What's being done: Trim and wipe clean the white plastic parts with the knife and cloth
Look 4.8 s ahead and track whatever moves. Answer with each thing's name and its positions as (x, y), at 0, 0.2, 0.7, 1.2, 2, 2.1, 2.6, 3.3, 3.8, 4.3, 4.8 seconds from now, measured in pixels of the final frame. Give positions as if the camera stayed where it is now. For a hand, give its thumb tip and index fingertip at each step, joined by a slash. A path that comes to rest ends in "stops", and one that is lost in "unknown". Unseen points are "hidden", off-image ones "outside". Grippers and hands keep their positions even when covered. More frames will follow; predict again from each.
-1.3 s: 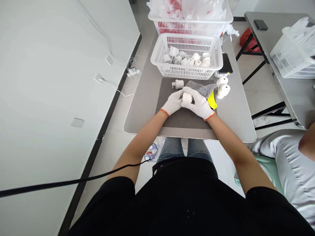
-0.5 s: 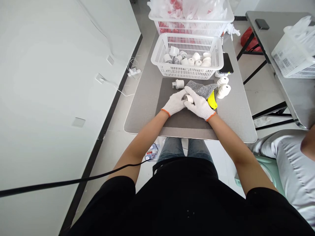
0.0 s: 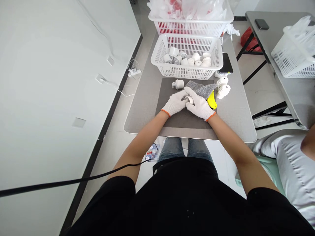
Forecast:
white cylindrical plastic part: (189, 100) (189, 100) (190, 98) (187, 96) (186, 101) (186, 99) (188, 98) (184, 93) (181, 90) stops
yellow and black utility knife: (212, 100) (212, 100) (212, 100) (212, 100) (212, 100) (212, 100) (207, 97) (201, 93) (195, 94) stops
left hand: (187, 99)/(191, 96) (188, 99)/(190, 98) (188, 98)/(189, 98) (185, 97)/(183, 96) (192, 103)/(193, 96) (192, 102)/(193, 94) (193, 104)/(192, 95) (190, 100)/(188, 90) (187, 94)/(186, 84) (188, 94)/(187, 87) unknown

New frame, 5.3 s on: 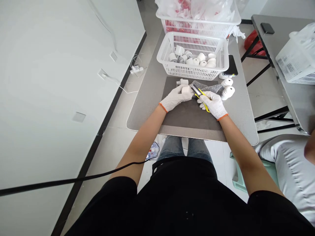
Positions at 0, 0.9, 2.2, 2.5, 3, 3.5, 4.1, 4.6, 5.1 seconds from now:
right hand: (201, 94)/(197, 96) (197, 94)/(198, 96) (198, 94)/(197, 98) (195, 102)/(196, 99) (195, 102)/(195, 99) (196, 102)/(196, 99) (198, 103)/(195, 95) stops

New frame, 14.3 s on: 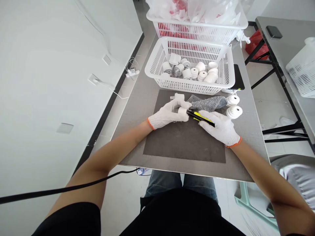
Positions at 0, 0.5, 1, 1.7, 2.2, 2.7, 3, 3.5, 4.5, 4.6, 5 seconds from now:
white cylindrical plastic part: (183, 111) (183, 110) (181, 111) (181, 107) (179, 108) (179, 106) (180, 107) (183, 109) stops
yellow and black utility knife: (200, 117) (201, 120) (200, 117) (200, 117) (199, 118) (200, 118) (201, 119) (208, 112) (203, 118) stops
left hand: (188, 121)/(185, 109) (187, 120)/(190, 107) (188, 121)/(189, 108) (189, 109)/(190, 104) (188, 118)/(185, 105) (187, 113)/(186, 103) (188, 115)/(189, 100) (188, 116)/(187, 104) (189, 119)/(190, 107) (188, 118)/(187, 108) (190, 111)/(188, 108)
right hand: (201, 121)/(197, 113) (200, 124)/(195, 115) (201, 121)/(197, 113) (201, 122)/(197, 111) (200, 124)/(195, 112) (199, 125)/(195, 112) (199, 125)/(195, 112) (202, 121)/(202, 107) (198, 124)/(196, 113) stops

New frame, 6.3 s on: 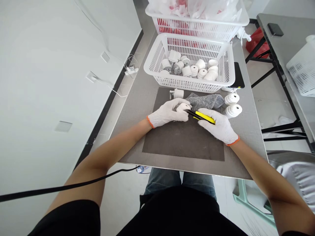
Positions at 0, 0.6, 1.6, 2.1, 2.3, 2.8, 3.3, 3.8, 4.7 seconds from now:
white cylindrical plastic part: (183, 108) (184, 106) (185, 107) (184, 107) (185, 109) (183, 110) (184, 113) (186, 118) (185, 110)
yellow and black utility knife: (201, 116) (203, 115) (201, 117) (202, 117) (203, 114) (203, 113) (201, 116) (201, 122) (207, 114)
left hand: (188, 119)/(189, 106) (190, 111)/(190, 105) (189, 110)/(192, 98) (189, 110)/(191, 98) (189, 117)/(192, 101) (189, 117)/(189, 106) (189, 121)/(189, 105) (184, 124)/(195, 116) (184, 114)/(190, 101)
right hand: (198, 122)/(195, 112) (199, 120)/(197, 110) (199, 121)/(196, 110) (199, 120)/(196, 110) (199, 120)/(196, 110) (199, 119)/(197, 109) (200, 120)/(197, 110) (198, 123)/(197, 117) (205, 116)/(202, 111)

